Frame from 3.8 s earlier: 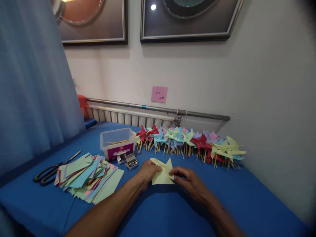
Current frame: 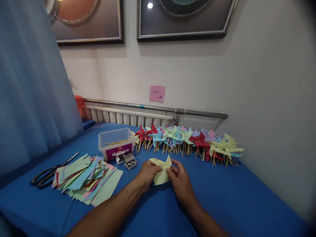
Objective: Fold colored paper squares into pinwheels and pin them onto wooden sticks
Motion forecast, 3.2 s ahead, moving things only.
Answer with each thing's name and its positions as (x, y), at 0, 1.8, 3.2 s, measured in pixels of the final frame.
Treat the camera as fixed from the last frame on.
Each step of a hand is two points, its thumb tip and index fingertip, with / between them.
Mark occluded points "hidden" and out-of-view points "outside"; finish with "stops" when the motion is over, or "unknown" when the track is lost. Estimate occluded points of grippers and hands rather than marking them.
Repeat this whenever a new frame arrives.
right hand: (166, 167)/(168, 159) (162, 172)/(161, 175) (161, 170)/(163, 166)

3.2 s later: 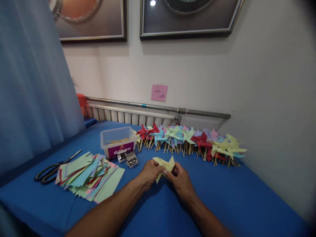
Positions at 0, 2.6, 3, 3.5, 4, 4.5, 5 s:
right hand: (163, 169)/(165, 165) (167, 168)/(166, 173) (167, 167)/(168, 169) (165, 168)/(164, 165) (167, 167)/(165, 165) (165, 168)/(164, 166) (169, 167)/(167, 165)

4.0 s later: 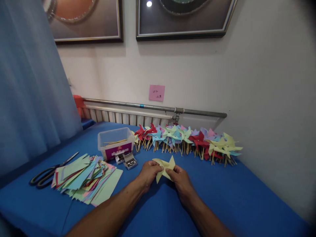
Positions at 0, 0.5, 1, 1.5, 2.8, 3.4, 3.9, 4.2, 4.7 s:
yellow paper pinwheel: (165, 168) (165, 168) (167, 168) (175, 160) (172, 164) stops
left hand: (165, 168)/(160, 169) (166, 169)/(161, 170) (164, 164)/(160, 168) (162, 171)/(163, 174) (129, 161)/(128, 160) (132, 157)/(131, 160) (150, 170)/(149, 172) (147, 170)/(149, 173) (148, 175)/(152, 177)
right hand: (165, 167)/(163, 165) (163, 168)/(162, 166) (166, 167)/(165, 165) (176, 161)/(180, 163) (171, 164)/(171, 163) stops

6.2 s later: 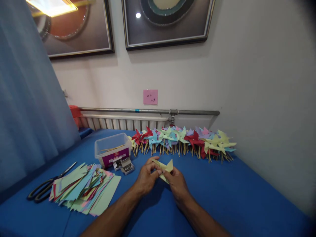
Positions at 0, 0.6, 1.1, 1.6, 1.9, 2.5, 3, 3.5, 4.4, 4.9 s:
left hand: (160, 171)/(161, 173) (159, 171)/(159, 173) (157, 170)/(158, 173) (157, 170)/(157, 173) (157, 170)/(157, 173) (157, 170)/(157, 172) (158, 166)/(156, 168) unknown

